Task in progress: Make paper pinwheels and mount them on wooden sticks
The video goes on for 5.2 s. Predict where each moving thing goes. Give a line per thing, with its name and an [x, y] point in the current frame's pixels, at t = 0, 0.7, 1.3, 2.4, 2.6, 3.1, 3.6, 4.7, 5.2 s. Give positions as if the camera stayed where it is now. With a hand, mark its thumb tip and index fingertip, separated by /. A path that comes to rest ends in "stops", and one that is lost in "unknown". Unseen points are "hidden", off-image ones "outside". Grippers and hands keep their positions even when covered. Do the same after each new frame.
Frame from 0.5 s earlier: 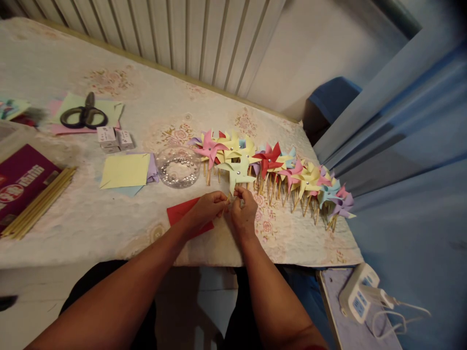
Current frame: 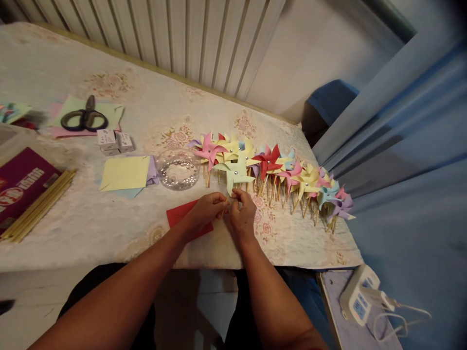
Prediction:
pale green paper pinwheel on a stick: [236, 173] [227, 164] [225, 167] [223, 168] [224, 166] stops
left hand: [228, 206]/[224, 208] [223, 196]/[220, 200] stops
right hand: [237, 202]/[231, 192] [223, 202]/[224, 198] [217, 203]/[223, 199] [219, 202]/[222, 200] [219, 202]/[222, 200] [223, 199]/[225, 198] [223, 198]/[226, 197] [224, 200]/[224, 201] [226, 201]/[226, 200]

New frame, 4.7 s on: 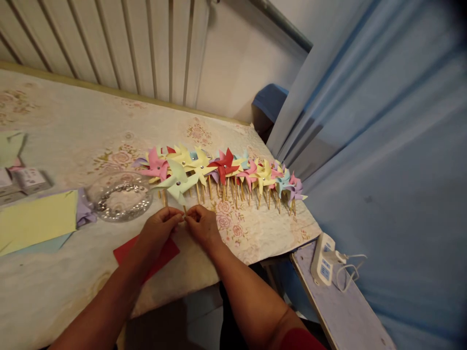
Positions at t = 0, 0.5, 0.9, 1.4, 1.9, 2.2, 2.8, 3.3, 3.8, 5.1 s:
pale green paper pinwheel on a stick: [178, 182] [182, 181] [235, 174] [248, 174] [245, 174] [244, 173] stops
right hand: [187, 218]/[187, 219] [190, 218]/[190, 217] [229, 207]/[228, 208] [246, 205]/[244, 205] [242, 203]/[240, 204] [242, 202]/[240, 204] [241, 201]/[239, 202] stops

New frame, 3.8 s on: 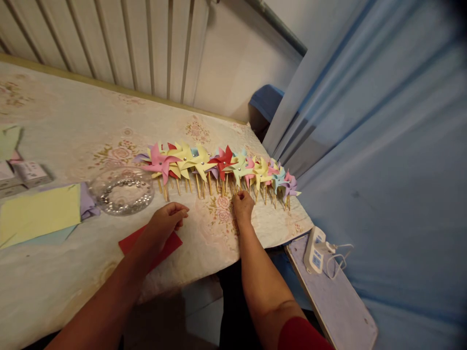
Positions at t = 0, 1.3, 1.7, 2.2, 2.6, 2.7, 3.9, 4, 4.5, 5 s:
red paper square: [150, 246] [150, 246] [150, 246] [150, 246] [152, 249] [153, 250] [173, 230] [174, 230] [185, 219] [181, 207]
left hand: [188, 213]/[187, 213] [189, 213]/[188, 213] [188, 211]/[186, 211] [175, 207]/[173, 207] [168, 207]/[167, 206] [166, 207]/[165, 207] [170, 222]/[170, 222] [173, 222]/[171, 223] [185, 219]/[180, 221] [181, 210]/[181, 205]
right hand: [238, 196]/[236, 197] [240, 196]/[236, 196] [195, 215]/[190, 217] [196, 209]/[191, 211] [178, 227]/[176, 228] [176, 231]/[174, 229] [189, 215]/[193, 218] [191, 212]/[195, 215] [200, 203]/[203, 203] [204, 196]/[196, 206]

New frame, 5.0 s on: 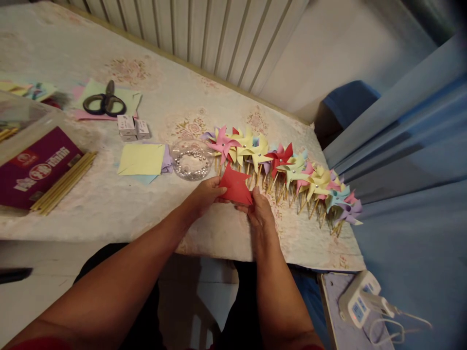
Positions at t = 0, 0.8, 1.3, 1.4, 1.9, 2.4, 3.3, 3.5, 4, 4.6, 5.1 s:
red paper square: [236, 187] [242, 188] [238, 189] [237, 189] [233, 190] [232, 189] [226, 180] [224, 178] [225, 178] [228, 180] [230, 182]
left hand: [233, 189]/[232, 185] [227, 174]/[237, 189] [234, 187]/[234, 190] [235, 189]/[237, 190] [234, 191]/[236, 188] [233, 188]/[236, 185] [227, 179]/[230, 175] [225, 177]/[228, 172] [226, 181]/[230, 175] [231, 185]/[231, 182] [233, 189]/[231, 194]
right hand: [254, 184]/[242, 191] [249, 189]/[249, 187] [246, 189]/[244, 192] [246, 190]/[243, 193] [242, 191]/[239, 194] [246, 190]/[245, 195] [248, 194]/[246, 190] [240, 197]/[235, 188] [238, 194]/[233, 189] [237, 192]/[234, 195] [237, 192]/[235, 198]

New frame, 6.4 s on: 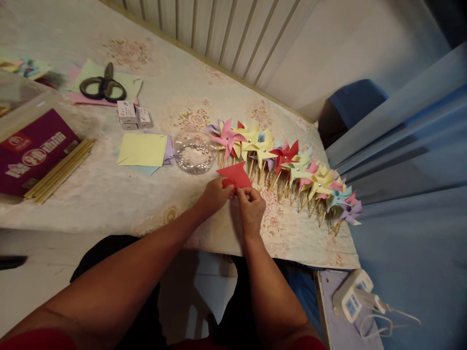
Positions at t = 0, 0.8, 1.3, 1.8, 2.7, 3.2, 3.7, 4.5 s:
red paper square: [235, 179] [244, 191] [245, 194] [245, 195] [243, 188] [240, 188] [240, 187] [232, 178]
left hand: [234, 188]/[232, 188] [240, 199]/[241, 197] [237, 201]/[239, 202] [236, 202]/[237, 201] [243, 192]/[242, 195] [240, 190]/[238, 195] [238, 189]/[238, 192] [232, 179]/[232, 180]
right hand: [240, 188]/[237, 194] [248, 195]/[246, 191] [241, 198]/[243, 192] unknown

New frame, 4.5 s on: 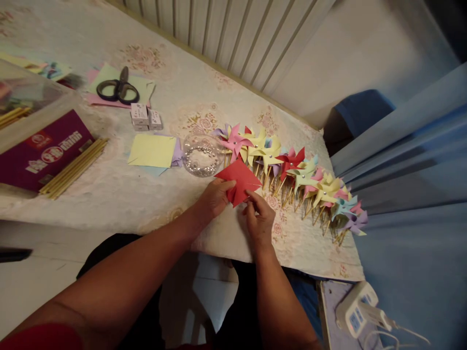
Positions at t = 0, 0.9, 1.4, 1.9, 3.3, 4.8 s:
red paper square: [239, 182] [243, 184] [244, 185] [243, 185] [250, 203] [245, 193]
left hand: [238, 183]/[238, 183] [243, 190]/[242, 192] [245, 190]/[242, 194] [244, 190]/[242, 193] [244, 206]/[242, 206] [245, 193]/[247, 188]
right hand: [248, 203]/[246, 192] [246, 194]/[245, 201] [248, 192]/[247, 201] [247, 192]/[246, 200] [246, 203]/[246, 201] [249, 192]/[251, 193]

